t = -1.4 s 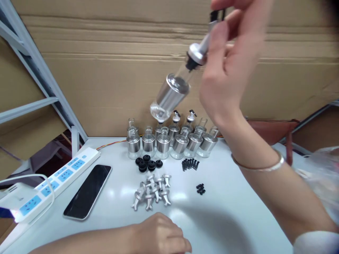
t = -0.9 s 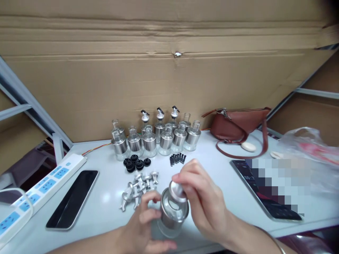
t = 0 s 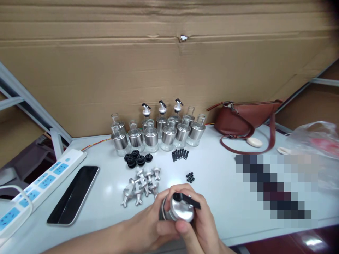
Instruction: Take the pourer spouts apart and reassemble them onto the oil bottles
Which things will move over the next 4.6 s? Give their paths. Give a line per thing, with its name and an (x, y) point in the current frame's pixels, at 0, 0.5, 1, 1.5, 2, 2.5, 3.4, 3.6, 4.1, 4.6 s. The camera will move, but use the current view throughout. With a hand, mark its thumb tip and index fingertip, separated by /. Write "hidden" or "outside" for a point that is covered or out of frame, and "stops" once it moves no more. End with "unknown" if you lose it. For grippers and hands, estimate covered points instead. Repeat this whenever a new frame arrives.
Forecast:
glass oil bottle with steel sleeve: (167, 210) (174, 214) (180, 218) (138, 122) (133, 126) (133, 123) stops
silver pourer spout: (182, 207) (191, 195) (213, 198) (212, 201) (212, 200) (211, 201) (209, 202) (208, 202) (206, 202) hidden
black ribbed stopper: hidden (184, 206) (208, 207) (208, 211) (208, 209) (206, 209) (205, 211) (205, 211) (203, 211) hidden
black spout lever: (188, 200) (198, 180) (220, 191) (219, 194) (219, 193) (217, 192) (215, 193) (214, 193) (210, 192) hidden
left hand: (186, 239)/(187, 227) (185, 236)/(183, 187) (185, 234)/(183, 210) (121, 106)/(123, 107) (125, 110)/(127, 114) (134, 120)/(134, 124) (135, 127)/(136, 130) (135, 129)/(135, 133) (143, 154)/(142, 151) (145, 161)/(146, 162)
right hand: (180, 224)/(173, 195) (202, 209)/(182, 188) (217, 203)/(204, 193) (216, 206)/(205, 200) (217, 205)/(205, 199) (217, 205)/(204, 200) (216, 207)/(203, 200) (215, 207)/(202, 200) (211, 206)/(199, 200) unknown

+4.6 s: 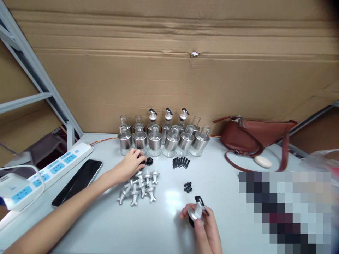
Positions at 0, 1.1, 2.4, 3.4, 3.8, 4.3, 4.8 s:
silver pourer spout: hidden (167, 182) (169, 214) (169, 207) (169, 208) (169, 208) (171, 202)
black ribbed stopper: hidden hidden (164, 221) hidden hidden hidden (167, 210)
black spout lever: hidden (165, 173) (170, 194) (190, 167) (189, 167) (189, 167) (186, 161)
small black spout cap: hidden hidden hidden (173, 193) (173, 192) (174, 193) (171, 183)
left hand: (146, 163)/(146, 164) (162, 208)/(158, 190) (182, 224)/(172, 220) (163, 219)/(169, 204) (165, 219)/(169, 205) (166, 218)/(169, 205) (176, 212)/(171, 203)

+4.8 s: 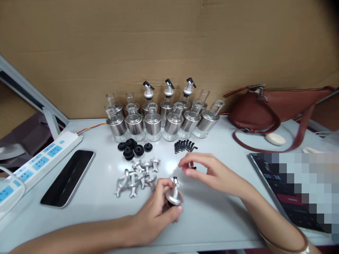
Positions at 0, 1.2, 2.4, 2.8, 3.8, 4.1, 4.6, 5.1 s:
silver pourer spout: (174, 195) (177, 201) (181, 194) (176, 180) (195, 174) (201, 171) (194, 175) (172, 173)
black ribbed stopper: (171, 204) hidden (174, 198) (167, 179) (142, 172) (145, 144) hidden hidden
small black spout cap: (175, 179) (193, 165) stops
left hand: (181, 206)/(175, 194) (180, 214)/(181, 204) (180, 208)/(184, 191) (165, 183)/(171, 178) (146, 169)/(136, 187) (143, 147)/(145, 141) (138, 140)/(145, 144) (141, 140)/(145, 143)
right hand: (182, 167)/(179, 169) (191, 156)/(188, 158) (191, 190)/(180, 177) (180, 185)/(175, 183) unknown

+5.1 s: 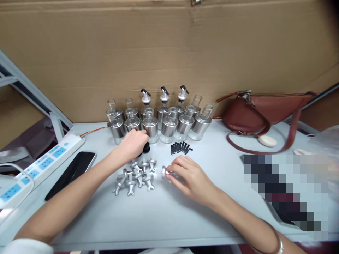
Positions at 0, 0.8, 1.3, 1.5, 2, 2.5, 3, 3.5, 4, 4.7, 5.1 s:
silver pourer spout: (167, 172) (158, 178) (158, 180) (157, 180) stops
glass oil bottle with steel sleeve: (146, 112) (146, 112) (146, 112) (146, 112) (146, 112) (146, 112) (146, 112) (140, 72) (166, 216) (167, 208) (167, 208)
silver pourer spout: (146, 98) (146, 98) (146, 98) (146, 98) (146, 98) (146, 98) (145, 99) (185, 5) (168, 200) (173, 172) (167, 163)
black spout lever: (146, 92) (146, 92) (146, 92) (146, 92) (146, 92) (146, 92) (145, 92) hidden (173, 187) (175, 160) (165, 151)
left hand: (139, 142)/(143, 145) (142, 145)/(143, 146) (154, 182)/(159, 172) (164, 202)/(171, 192) (173, 223)/(176, 219) (174, 220)/(173, 215) (175, 223)/(172, 216) (172, 221)/(179, 213) (171, 253)/(147, 212) (170, 251)/(154, 172) (174, 252)/(161, 169)
right hand: (169, 173)/(167, 175) (165, 184)/(156, 176) (165, 180)/(159, 181) (170, 165)/(165, 166) (169, 123)/(166, 109) (153, 120)/(156, 107) (139, 95)/(144, 96) outside (164, 194)/(155, 197) (171, 185)/(158, 172) (166, 171)/(157, 168)

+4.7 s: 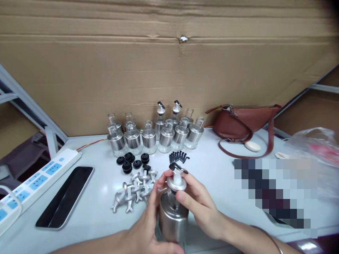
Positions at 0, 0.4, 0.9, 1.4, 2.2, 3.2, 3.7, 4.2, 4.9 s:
glass oil bottle with steel sleeve: (173, 219) (173, 219) (172, 215) (173, 214) (162, 78) (146, 124) stops
silver pourer spout: (177, 180) (170, 172) (168, 162) (194, 177) (253, 46) (147, 110) (147, 112) (149, 105) (163, 180)
black spout lever: (179, 168) (168, 160) (164, 154) (197, 177) (247, 23) (145, 110) (145, 112) (145, 105) (164, 173)
left hand: outside/(158, 182) outside/(164, 179) outside/(164, 180) outside/(163, 184) outside/(182, 203) (179, 247)/(187, 216) (177, 244)/(187, 216) (177, 245)/(188, 224) (167, 203)/(164, 186)
right hand: (177, 192)/(164, 181) (171, 179)/(162, 177) (171, 155)/(160, 169) (186, 183)/(179, 173) (196, 62)/(214, 25) (145, 115)/(146, 111) (145, 117)/(146, 112) (144, 110)/(147, 105) (159, 174)/(158, 170)

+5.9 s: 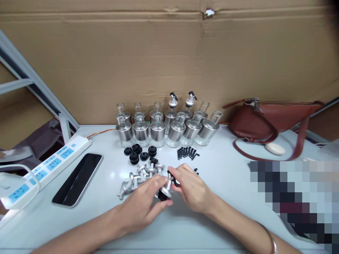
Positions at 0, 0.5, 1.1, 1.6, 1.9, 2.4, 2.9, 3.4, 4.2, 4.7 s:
silver pourer spout: (167, 189) (170, 203) (172, 206) (173, 209) (173, 208) (173, 207) (170, 197) (168, 187) (169, 185) (168, 185)
black spout lever: (174, 179) (195, 155) (199, 158) (199, 162) (199, 162) (197, 158) (193, 157) (196, 156) stops
left hand: (169, 200)/(174, 180) (168, 207)/(176, 191) (167, 206)/(176, 199) (167, 207)/(174, 202) (166, 206)/(174, 202) (166, 206)/(175, 201) (170, 205)/(174, 189) (167, 203)/(170, 182) (169, 196)/(169, 178) (164, 188)/(168, 176)
right hand: (174, 184)/(162, 171) (193, 151)/(195, 155) (207, 157)/(199, 159) (200, 155)/(194, 155) (201, 156)/(195, 157) (202, 159)/(198, 158) (191, 153)/(188, 152) (179, 176)/(173, 180) (183, 180)/(175, 183) (182, 180)/(177, 185)

